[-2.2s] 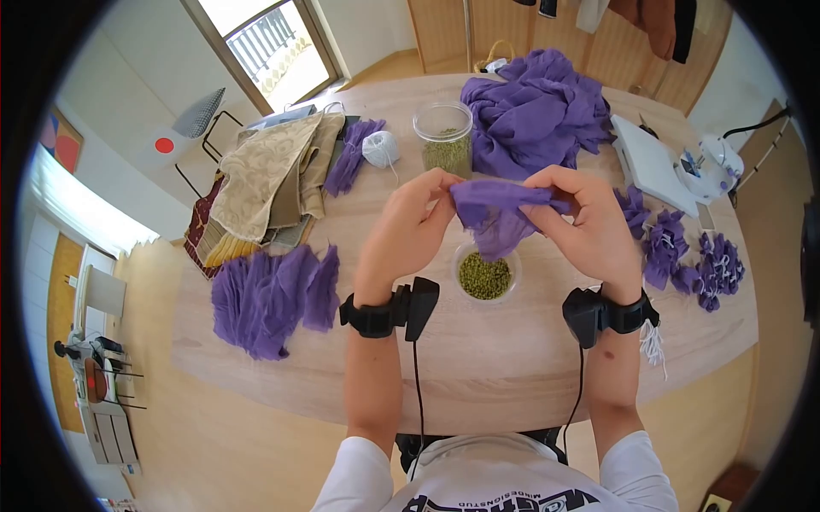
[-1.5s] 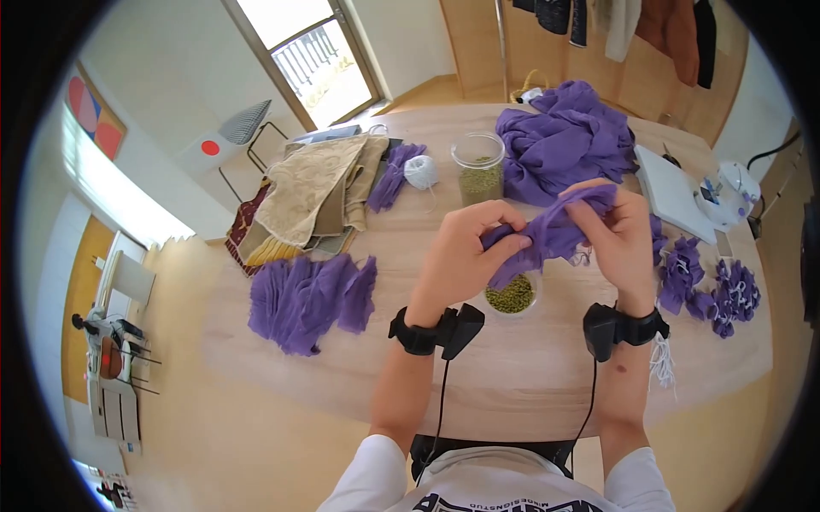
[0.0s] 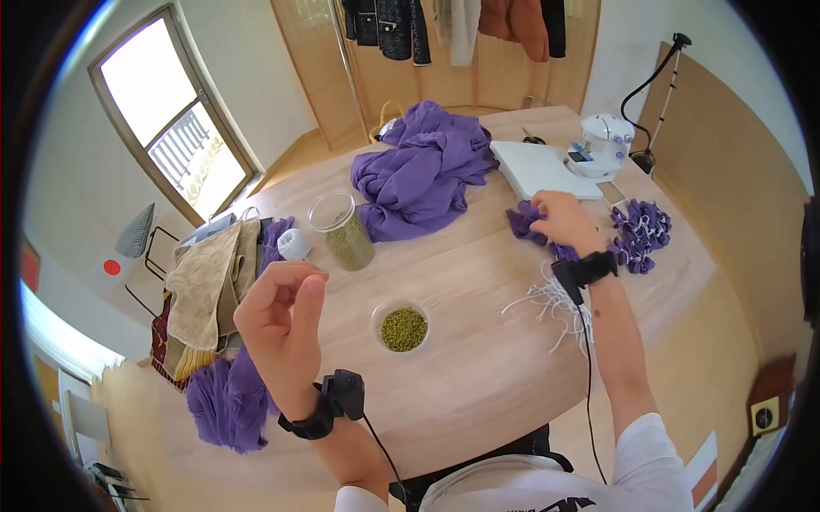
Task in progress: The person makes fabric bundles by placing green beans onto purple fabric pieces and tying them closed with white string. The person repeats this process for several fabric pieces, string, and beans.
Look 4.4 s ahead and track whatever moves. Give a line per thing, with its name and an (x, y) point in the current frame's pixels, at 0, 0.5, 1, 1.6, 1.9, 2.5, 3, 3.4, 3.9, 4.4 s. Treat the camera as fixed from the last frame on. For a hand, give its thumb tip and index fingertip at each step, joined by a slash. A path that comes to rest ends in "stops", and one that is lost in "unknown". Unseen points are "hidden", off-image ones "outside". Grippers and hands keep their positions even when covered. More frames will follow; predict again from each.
purple fabric bundle piece: (525, 223) (472, 181) (402, 202) (431, 233) (431, 240) (418, 228) (410, 233) (412, 236) (388, 250) (395, 246)
white string piece: hidden (461, 216) (391, 249) (398, 262) (401, 269) (401, 273) (400, 282) (399, 289) (382, 303) (378, 296)
left hand: (311, 275)/(317, 277) (340, 271)/(334, 269) (412, 260)/(380, 249) (390, 271)/(384, 262) (397, 277)/(395, 268) (392, 277)/(390, 262) (389, 278)/(381, 266) (388, 301)/(379, 286) (373, 307)/(358, 292) (368, 305)/(362, 305)
right hand: (535, 221)/(538, 205) (478, 196)/(492, 193) (414, 234)/(419, 199) (419, 253)/(405, 228) (420, 263)/(406, 239) (404, 253)/(401, 233) (396, 260)/(388, 243) (392, 261)/(386, 250) (373, 276)/(368, 258) (376, 276)/(370, 257)

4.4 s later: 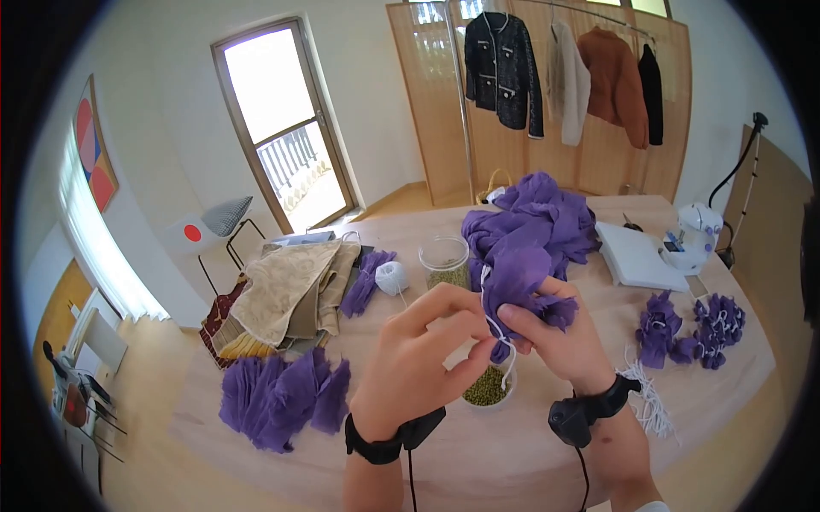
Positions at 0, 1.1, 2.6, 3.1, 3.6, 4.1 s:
purple fabric bundle piece: (523, 288) (530, 278) (509, 275) (516, 275) (515, 280) (512, 282)
white string piece: (497, 332) (499, 321) (486, 312) (493, 314) (488, 321) (489, 328)
left hand: (485, 338)/(483, 334) (499, 330)/(485, 321) (478, 327)/(478, 318) (480, 333)/(481, 320) (481, 337)/(479, 329) (480, 342)/(475, 334)
right hand: (499, 312)/(496, 294) (524, 291)/(522, 263) (507, 330)/(503, 310) (504, 329)/(507, 316) (500, 338)/(503, 324) (498, 345)/(501, 332)

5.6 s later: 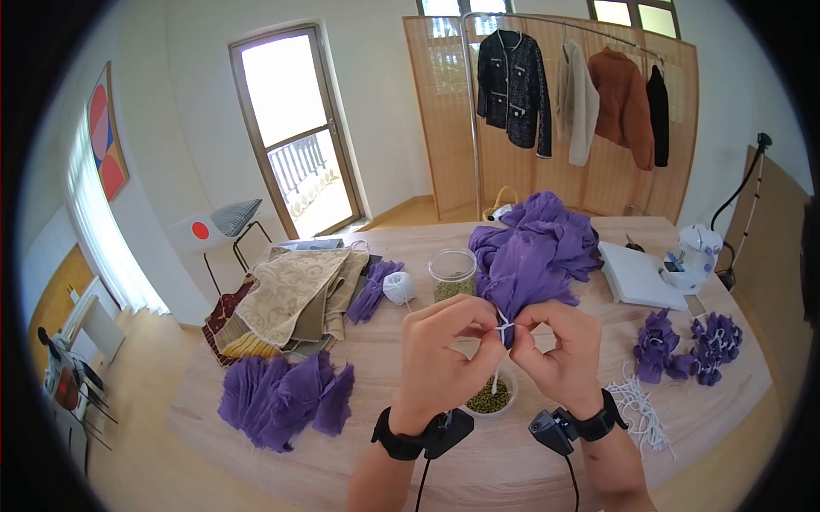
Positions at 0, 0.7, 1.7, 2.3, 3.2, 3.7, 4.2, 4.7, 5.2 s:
purple fabric bundle piece: (523, 283) (530, 278) (548, 262) (533, 269) (503, 278) (543, 320) (501, 351) (503, 377) (494, 362)
white string piece: (505, 325) (508, 326) (499, 312) (600, 314) hidden hidden hidden hidden hidden
left hand: (494, 332)/(492, 324) (494, 332)/(489, 334) (521, 308)/(501, 294) (500, 301)/(491, 276) (476, 302)/(475, 273) (519, 338)/(505, 308) (471, 353)/(483, 333) (494, 369)/(481, 356) (470, 364)/(465, 344)
right hand: (514, 332)/(521, 322) (523, 335)/(529, 329) (534, 322)/(540, 318) (643, 278)/(649, 281) (650, 407)/(652, 384) (558, 298)/(547, 301) (507, 339)/(507, 335) (501, 347)/(504, 346) (506, 334)/(509, 331)

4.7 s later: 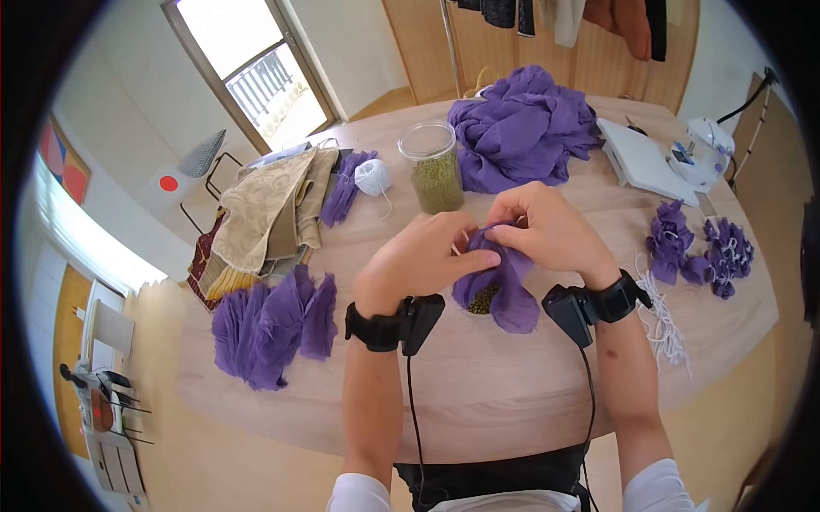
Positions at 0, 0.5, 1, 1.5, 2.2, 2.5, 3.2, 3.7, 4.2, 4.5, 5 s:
purple fabric bundle piece: (500, 273) (492, 252) (491, 223) (502, 237) (298, 306) stops
small purple fabric bundle piece: (669, 223) (669, 223) (669, 223) (669, 223) hidden hidden (662, 228) (595, 169) (523, 162) (532, 179) (532, 187)
white string piece: hidden hidden hidden hidden hidden hidden hidden (587, 213) (519, 201) (540, 224) (538, 255)
left hand: (489, 262)/(471, 245) (458, 256)/(451, 232) (451, 227)/(437, 220) (494, 225)/(498, 178) (265, 350)/(246, 347) (261, 286)/(255, 290) (367, 174)/(372, 192) (505, 201)/(492, 178) (512, 188)/(510, 167) (526, 198)/(526, 183) (522, 213)/(522, 196)
right hand: (494, 232)/(499, 230) (499, 215)/(503, 211) (509, 190)/(514, 184) (501, 199)/(498, 181) (563, 145)/(563, 106) (607, 140)/(603, 104) (660, 249)/(673, 235) (618, 180)/(631, 188) (566, 180)/(571, 96) (556, 184)/(548, 159) (550, 180)/(545, 173)

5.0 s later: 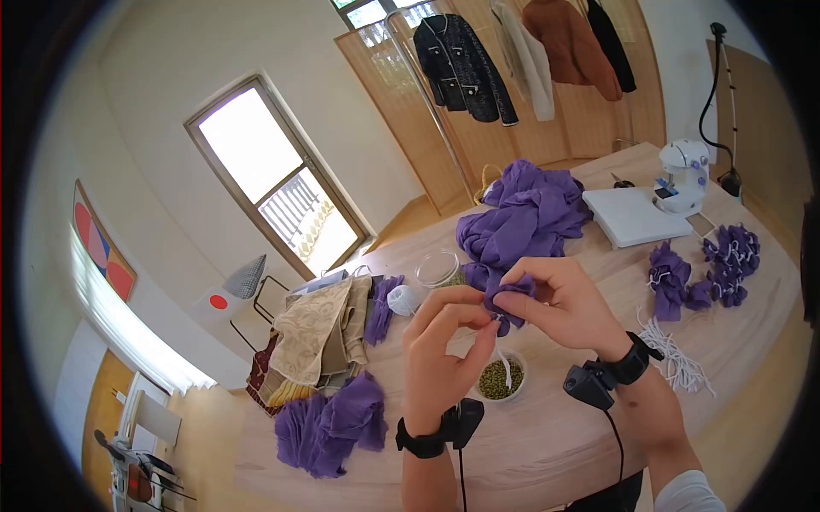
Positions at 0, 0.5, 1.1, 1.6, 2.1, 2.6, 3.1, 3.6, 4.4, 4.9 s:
small purple fabric bundle piece: (506, 298) (503, 301) (505, 304) (507, 303) (512, 311) (511, 315) (513, 319) (514, 316) (511, 311) (513, 306)
white string piece: (502, 352) (502, 340) (502, 336) (503, 336) (503, 340) (527, 347) (527, 347) (525, 342) (515, 337) (505, 329)
left hand: (489, 325)/(484, 316) (489, 326)/(483, 317) (490, 331)/(485, 324) (492, 333)/(490, 323) (491, 339)/(493, 329) (486, 342)/(484, 336) (485, 347)/(483, 339) (484, 341)/(482, 336) (479, 338)/(479, 328) (478, 332)/(478, 323)
right hand: (499, 301)/(499, 294) (504, 311)/(500, 298) (498, 317)/(498, 305) (502, 317)/(505, 307) (509, 318)/(510, 309) (500, 319)/(504, 314) (501, 323)/(509, 315) (501, 324)/(506, 313) (504, 324)/(507, 312) (503, 315)/(508, 303)

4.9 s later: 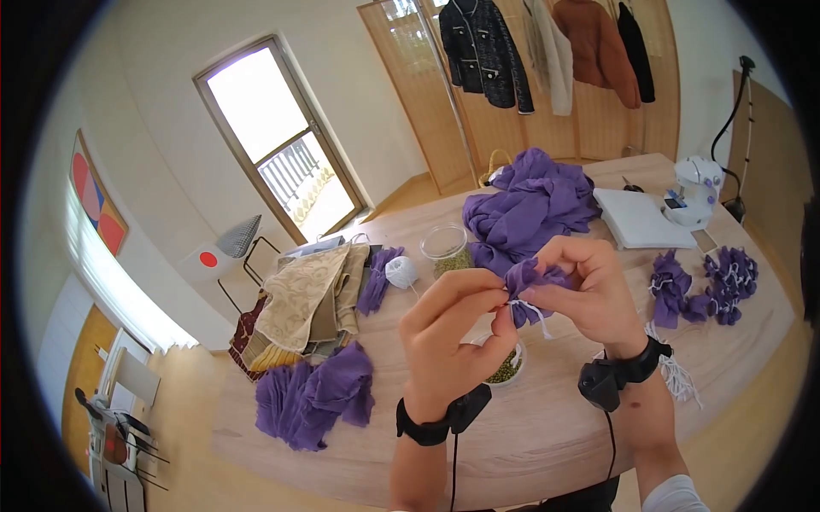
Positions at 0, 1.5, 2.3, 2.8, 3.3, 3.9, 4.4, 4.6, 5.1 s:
small purple fabric bundle piece: (530, 287) (638, 221) (565, 263) (496, 322) (489, 329) (493, 334) (498, 336) (498, 334) (499, 325)
white string piece: (527, 307) (525, 286) hidden hidden hidden hidden hidden hidden hidden
left hand: (499, 307)/(502, 298) (518, 285)/(515, 290) (507, 267)/(512, 265) (484, 319)/(486, 306) (460, 328)/(468, 325) stops
right hand: (524, 293)/(532, 281) (645, 215)/(654, 214) (571, 262)/(571, 249) (498, 310)/(506, 309) (511, 320)/(508, 313) (515, 315)/(519, 311) (523, 312)/(524, 305) (522, 307)/(524, 300) (520, 297)/(522, 290)

